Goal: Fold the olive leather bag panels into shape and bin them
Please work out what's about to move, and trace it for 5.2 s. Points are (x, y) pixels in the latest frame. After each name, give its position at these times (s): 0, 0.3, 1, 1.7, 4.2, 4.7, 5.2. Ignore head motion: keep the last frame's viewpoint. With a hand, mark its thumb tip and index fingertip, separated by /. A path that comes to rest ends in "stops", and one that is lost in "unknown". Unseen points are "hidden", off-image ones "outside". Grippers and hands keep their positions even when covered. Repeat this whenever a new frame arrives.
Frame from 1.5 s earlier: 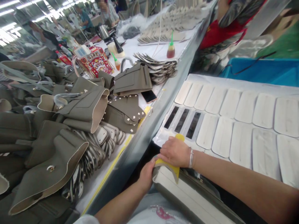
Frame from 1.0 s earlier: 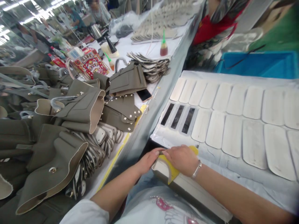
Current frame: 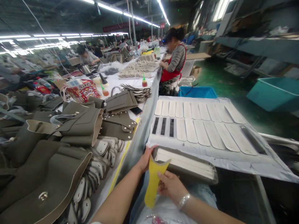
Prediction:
yellow plastic scraper: (154, 179) (153, 175) (162, 170) (163, 172) hidden hidden hidden
olive leather bag body: (185, 166) (187, 165) (191, 164) (182, 163) (163, 151) stops
left hand: (149, 145)/(160, 146) (152, 145)/(160, 146) (160, 145)/(163, 146) (165, 151)/(162, 144) (111, 136)/(109, 130) (120, 125)/(116, 124) (88, 183)/(94, 168)
right hand: (156, 172)/(156, 177) (158, 168)/(155, 174) (165, 166)/(162, 175) (163, 165)/(162, 174) unknown

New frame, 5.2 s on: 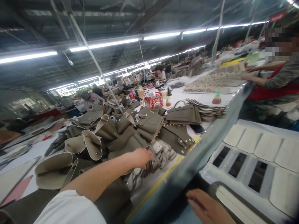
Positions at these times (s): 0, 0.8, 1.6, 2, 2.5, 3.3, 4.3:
oblong olive leather base panel: hidden hidden (153, 154) (152, 158) (157, 156) (159, 135) outside
left hand: (146, 168)/(152, 161) (152, 157)/(154, 158) (144, 176)/(150, 165) (136, 167)/(144, 152) (151, 161)/(155, 149) (153, 166)/(149, 159) outside
right hand: (190, 203)/(187, 199) (154, 166)/(154, 168) (158, 159)/(157, 155) (156, 161)/(156, 163) (161, 150)/(159, 158) (170, 125)/(174, 134) unknown

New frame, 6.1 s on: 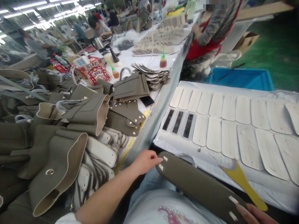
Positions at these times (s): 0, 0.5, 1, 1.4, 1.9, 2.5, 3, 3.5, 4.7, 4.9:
olive leather bag body: (139, 215) (139, 215) (139, 215) hidden hidden hidden (226, 223) (222, 193) (207, 186) (206, 180)
oblong olive leather base panel: (200, 189) (204, 189) (202, 188) (204, 190) (205, 190) (204, 191) (202, 189) (200, 188) (193, 183) (193, 180)
left hand: (162, 159)/(156, 164) (163, 159)/(157, 164) (224, 222)/(236, 191) outside/(243, 200) outside/(246, 204) outside/(254, 221) outside (159, 162)/(156, 164) (163, 162)/(164, 153) (164, 162)/(166, 153)

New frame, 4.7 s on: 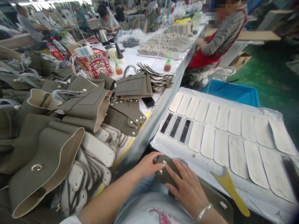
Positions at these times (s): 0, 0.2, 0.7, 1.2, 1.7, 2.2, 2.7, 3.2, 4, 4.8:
olive leather bag body: (210, 193) (209, 189) (204, 186) (206, 187) (208, 185) (209, 182) (214, 188) (218, 191) (209, 186) (203, 184)
oblong olive leather base panel: (192, 189) (191, 185) (189, 186) (191, 188) (191, 184) (191, 182) (196, 188) (196, 187) (193, 186) (191, 187)
left hand: (163, 166)/(164, 156) (163, 166)/(165, 157) (163, 164)/(164, 157) (164, 164)/(164, 156) (164, 162)/(166, 156) (162, 166)/(160, 159) (169, 167)/(166, 169) (164, 161)/(158, 164) (163, 160)/(157, 163) (162, 161)/(156, 163)
right hand: (169, 182)/(166, 166) (169, 183)/(169, 162) (163, 175)/(167, 160) (160, 175)/(166, 156) (161, 176)/(168, 159) (168, 173)/(169, 157) (172, 186)/(174, 160) (171, 187)/(177, 162) (166, 175)/(168, 160) (161, 173)/(167, 158)

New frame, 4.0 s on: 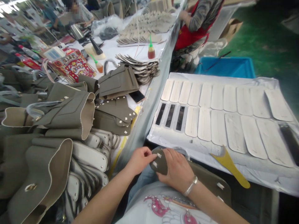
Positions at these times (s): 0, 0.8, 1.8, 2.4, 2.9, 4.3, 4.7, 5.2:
olive leather bag body: (203, 174) (197, 173) (196, 171) (192, 172) (194, 168) (200, 167) (214, 173) (206, 169)
oblong olive leather base panel: (188, 176) (185, 177) (182, 175) (181, 176) (182, 171) (194, 179) (195, 180) (200, 182)
left hand: (156, 156)/(151, 159) (154, 156)/(150, 159) (155, 156)/(153, 150) (154, 156)/(152, 151) (154, 156)/(153, 152) (181, 187)/(187, 163) (204, 201)/(213, 175) (193, 193)/(201, 171)
right hand: (160, 169)/(161, 154) (155, 168)/(160, 152) (157, 169)/(161, 150) (153, 166)/(156, 150) (155, 171)/(159, 150) (236, 207)/(231, 185) (243, 204)/(242, 203) (237, 198)/(246, 213)

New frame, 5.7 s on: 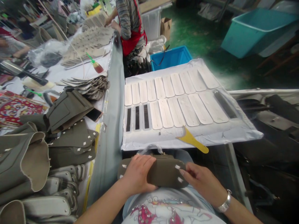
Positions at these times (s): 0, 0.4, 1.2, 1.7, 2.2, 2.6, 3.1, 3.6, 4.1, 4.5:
olive leather bag body: (156, 157) (156, 158) (152, 162) (148, 165) (146, 165) (153, 165) (148, 163) (148, 159) (143, 166) (141, 165)
oblong olive leather base panel: (153, 172) (151, 172) (152, 175) (151, 176) (152, 175) (154, 177) (149, 173) (149, 171) (145, 175) (145, 174)
left hand: (155, 185)/(157, 161) (154, 185)/(157, 163) (176, 187)/(178, 167) (180, 189)/(178, 167) (182, 191)/(178, 166) (140, 192)/(146, 162) (140, 187)/(144, 163) (140, 184)/(143, 161) (141, 189)/(139, 162) (142, 188)/(138, 162)
right hand: (182, 170)/(191, 178) (182, 174)/(191, 180) (188, 175)/(193, 185) (184, 169)/(193, 176) (184, 170)/(187, 170) (166, 193)/(163, 163) (154, 186)/(157, 160) (153, 175)/(158, 162) (139, 162)/(147, 162) (138, 168)/(146, 163)

